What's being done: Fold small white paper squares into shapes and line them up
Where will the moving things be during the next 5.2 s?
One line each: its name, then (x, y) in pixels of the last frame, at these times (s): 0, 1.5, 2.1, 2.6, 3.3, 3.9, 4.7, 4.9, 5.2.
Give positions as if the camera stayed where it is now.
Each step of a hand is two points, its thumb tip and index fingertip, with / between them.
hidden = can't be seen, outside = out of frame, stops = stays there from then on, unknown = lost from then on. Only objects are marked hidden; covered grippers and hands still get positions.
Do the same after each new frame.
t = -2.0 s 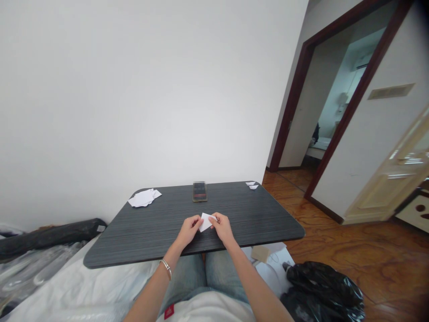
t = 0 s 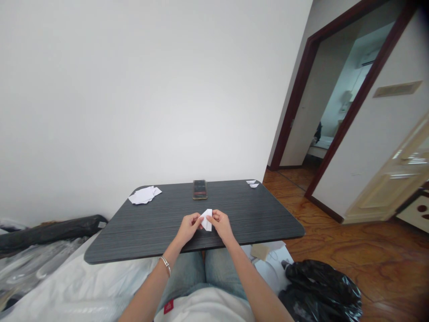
left hand: (204, 217)/(203, 224) (201, 216)/(198, 222) (203, 218)/(200, 223) (202, 217)/(200, 223) (204, 220)/(205, 212) (202, 217)/(204, 216) (202, 218)/(201, 221) (202, 217)/(199, 221) (201, 216)/(198, 220)
right hand: (207, 216)/(207, 214) (203, 222)/(206, 228) (206, 219)/(207, 223) (206, 218)/(207, 222) (211, 214)/(212, 213) (208, 218)/(206, 214) (208, 217)/(209, 219) stops

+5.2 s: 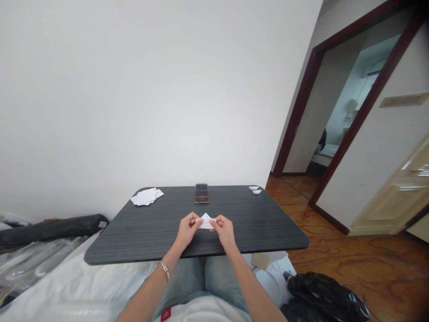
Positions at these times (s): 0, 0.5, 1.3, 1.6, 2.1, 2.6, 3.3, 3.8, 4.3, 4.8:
left hand: (203, 220)/(200, 224) (202, 220)/(200, 215) (205, 223)/(203, 219) (204, 223)/(203, 218) (205, 225)/(205, 219) (203, 221)/(200, 222) (204, 224)/(203, 225) (205, 224)/(205, 227) (206, 224)/(200, 225) (205, 224)/(199, 217)
right hand: (210, 220)/(214, 224) (213, 219)/(213, 217) (207, 223)/(206, 228) (209, 221)/(208, 226) (206, 224)/(206, 228) (210, 222)/(210, 216) (207, 225)/(209, 224) (207, 225)/(208, 227) (207, 224)/(211, 228) (208, 223)/(212, 222)

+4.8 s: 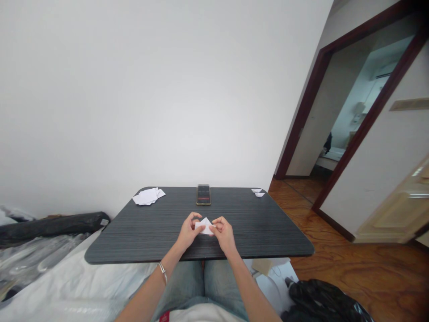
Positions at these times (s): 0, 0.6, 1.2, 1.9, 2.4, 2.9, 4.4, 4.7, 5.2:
left hand: (206, 226)/(201, 219) (205, 224)/(201, 222) (203, 221)/(199, 224) (206, 226)/(204, 227) stops

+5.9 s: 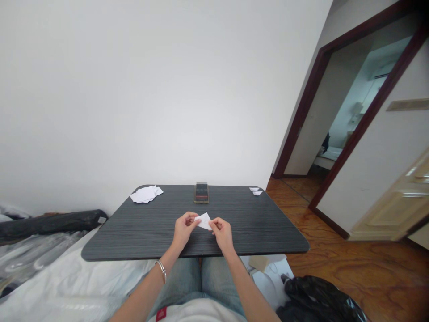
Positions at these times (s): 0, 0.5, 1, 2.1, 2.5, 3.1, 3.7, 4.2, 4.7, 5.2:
folded white paper: (204, 222) (205, 223) (205, 224) (205, 227) (203, 226) (203, 225) (204, 223) (205, 223) (213, 218) (210, 220)
left hand: (201, 220)/(199, 218) (201, 221)/(200, 221) (202, 222)/(201, 227) (204, 223)/(200, 234) (201, 220)/(198, 231) (203, 222)/(206, 228) (200, 220)/(201, 222) (200, 221)/(204, 222) (200, 218)/(198, 216) (205, 223)/(202, 227)
right hand: (210, 221)/(209, 227) (210, 222)/(210, 226) (209, 222)/(209, 227) (208, 222)/(208, 230) (209, 222)/(208, 229) (209, 221)/(209, 227) (217, 216)/(211, 223) (210, 221)/(211, 219) (213, 222)/(219, 212) (211, 222)/(212, 215)

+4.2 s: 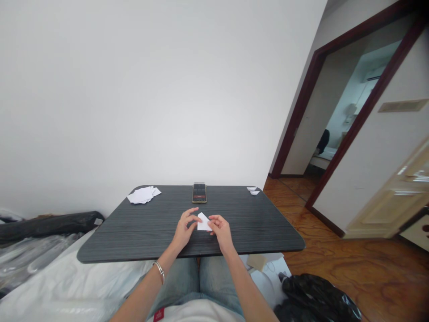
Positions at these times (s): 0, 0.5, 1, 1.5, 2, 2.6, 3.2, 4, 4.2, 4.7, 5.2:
folded white paper: (203, 223) (211, 218) (208, 220) (206, 221) (202, 220) (204, 219) (204, 219) (204, 218) (202, 220) stops
left hand: (198, 221)/(202, 222) (198, 219)/(196, 216) (203, 223)/(201, 228) (199, 221)/(198, 223) (195, 217)/(197, 215) (199, 221)/(200, 219) (198, 218)/(198, 222) (197, 218)/(194, 218) (201, 222)/(197, 214) (202, 223)/(200, 217) (199, 218)/(201, 217)
right hand: (208, 221)/(209, 219) (211, 222)/(217, 212) (209, 222)/(210, 215) (212, 221)/(213, 221) (210, 224)/(207, 218) (210, 224)/(210, 221) (211, 221)/(210, 226) (211, 220)/(214, 221) (209, 221)/(213, 221) (204, 225)/(205, 222) (205, 223)/(204, 229)

